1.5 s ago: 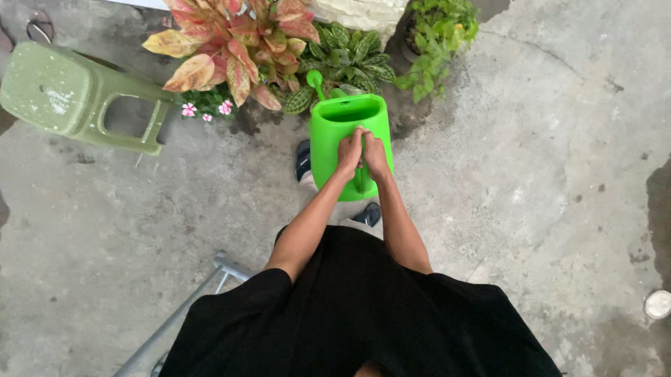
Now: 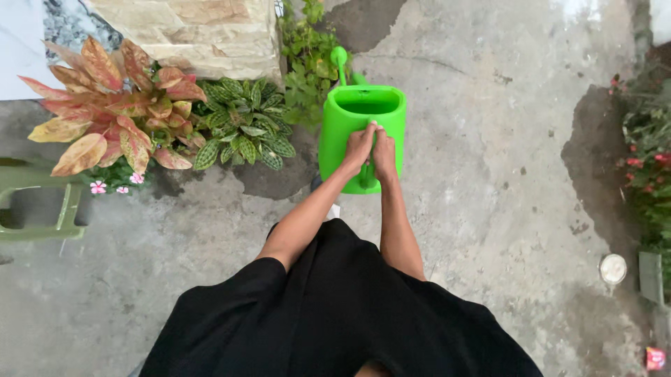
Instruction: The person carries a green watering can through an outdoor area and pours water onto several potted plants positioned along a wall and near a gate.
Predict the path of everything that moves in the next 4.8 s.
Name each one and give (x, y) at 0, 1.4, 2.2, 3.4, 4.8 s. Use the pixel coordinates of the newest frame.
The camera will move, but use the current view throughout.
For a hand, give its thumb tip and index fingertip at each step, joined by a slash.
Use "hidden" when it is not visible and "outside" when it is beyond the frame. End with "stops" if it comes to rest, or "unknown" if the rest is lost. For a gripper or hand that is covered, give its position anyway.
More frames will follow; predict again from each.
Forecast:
green watering can: (362, 137) (423, 57) (389, 61) (535, 93) outside
left hand: (374, 123)/(382, 139) (424, 36)/(434, 55) (391, 37)/(399, 57) (554, 81)/(540, 102) outside
right hand: (382, 126)/(369, 143) (432, 35)/(424, 59) (401, 35)/(391, 60) (557, 89)/(532, 98) outside

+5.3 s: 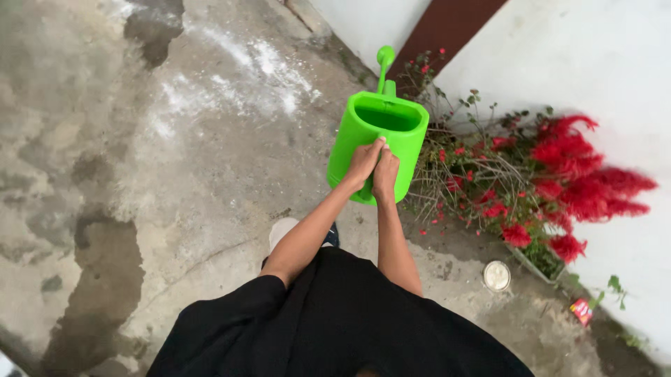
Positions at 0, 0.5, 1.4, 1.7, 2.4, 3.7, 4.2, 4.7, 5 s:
green watering can: (377, 147) (256, 39) outside outside outside outside outside outside outside
left hand: (381, 140)/(386, 155) (256, 16)/(267, 36) outside outside outside outside outside outside outside
right hand: (387, 147)/(375, 159) (269, 23)/(259, 34) outside outside outside outside outside outside outside

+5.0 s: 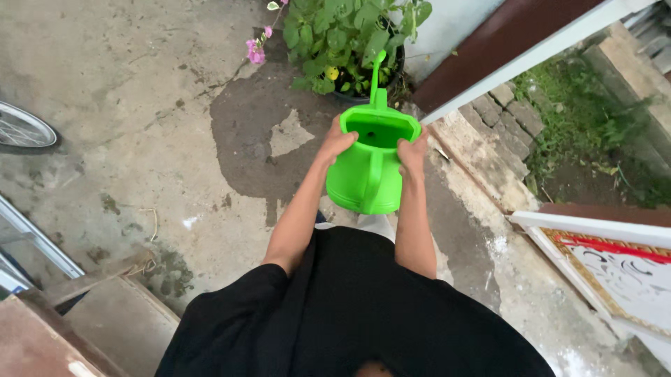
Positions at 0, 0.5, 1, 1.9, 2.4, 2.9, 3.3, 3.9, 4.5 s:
green watering can: (370, 156) (357, 143) (377, 152) (410, 131) (408, 139) (430, 154) (425, 120) (408, 102) (416, 150)
left hand: (355, 136)/(346, 114) (340, 120)/(334, 97) (364, 121)/(363, 109) (392, 107)/(387, 92) (388, 119)/(379, 97) (410, 134)/(403, 117) (408, 99)/(401, 83) (389, 84)/(382, 68) (395, 141)/(381, 120)
right hand: (400, 140)/(415, 121) (386, 129)/(396, 108) (418, 136)/(427, 132) (467, 110)/(459, 114) (435, 120)/(440, 102) (459, 130)/(464, 115) (455, 98)/(469, 84) (435, 79)/(437, 64) (442, 134)/(448, 115)

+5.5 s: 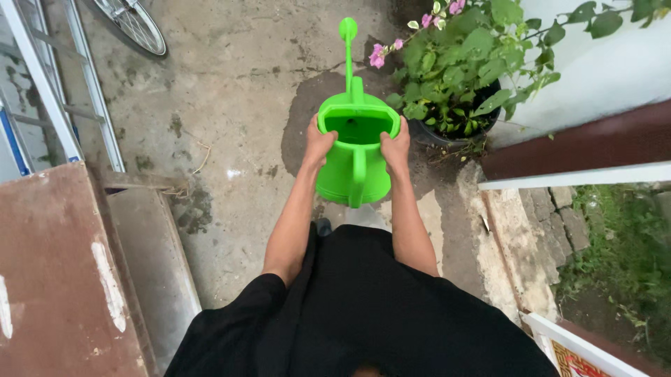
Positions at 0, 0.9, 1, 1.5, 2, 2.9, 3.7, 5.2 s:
green watering can: (356, 148) outside outside outside outside outside outside outside
left hand: (334, 134)/(328, 111) outside outside outside outside outside outside outside
right hand: (384, 134)/(402, 115) outside outside outside outside outside outside outside

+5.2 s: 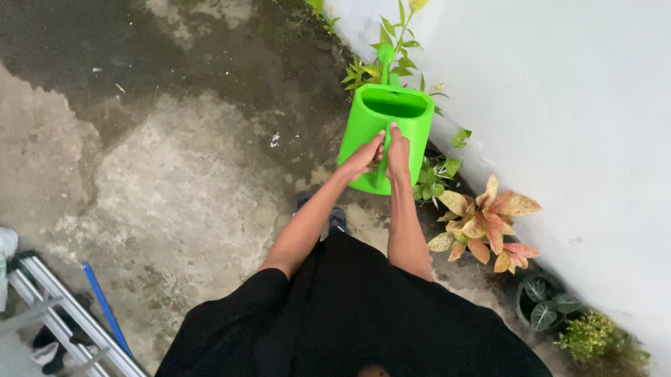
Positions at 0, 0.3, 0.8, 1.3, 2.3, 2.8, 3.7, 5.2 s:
green watering can: (385, 137) (385, 124) (379, 115) (404, 183) (433, 248) (399, 296) (507, 288) (537, 290)
left hand: (381, 133)/(383, 148) (388, 116)/(383, 133) (393, 113)/(381, 132) (425, 176)/(410, 192) (444, 243)/(444, 258) (414, 286)/(415, 299) (510, 272)/(513, 282) (541, 269)/(546, 277)
right hand: (395, 125)/(384, 139) (400, 112)/(387, 125) (398, 118)/(384, 128) (427, 182)/(412, 188) (447, 237)/(435, 243) (415, 275)/(409, 287) (512, 266)/(501, 271) (547, 268)/(538, 276)

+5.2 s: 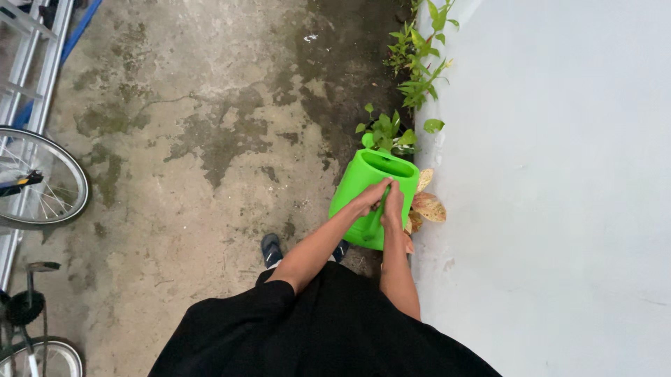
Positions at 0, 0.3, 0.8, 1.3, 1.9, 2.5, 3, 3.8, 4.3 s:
green watering can: (373, 198) (386, 198) (380, 193) (407, 204) (402, 179) (418, 134) (417, 75) (421, 39) (429, 42)
left hand: (390, 178)/(389, 194) (402, 179)/(402, 195) (397, 181)/(396, 199) (419, 193)/(416, 210) (420, 166)/(414, 182) (431, 121)/(424, 137) (428, 63)/(422, 80) (438, 18)/(439, 37) (445, 20)/(445, 39)
right hand: (395, 180)/(384, 186) (407, 180)/(394, 185) (403, 183)/(392, 186) (425, 196)/(413, 200) (427, 169)/(413, 175) (436, 123)/(421, 131) (431, 68)/(416, 76) (446, 25)/(433, 35) (451, 23)/(438, 34)

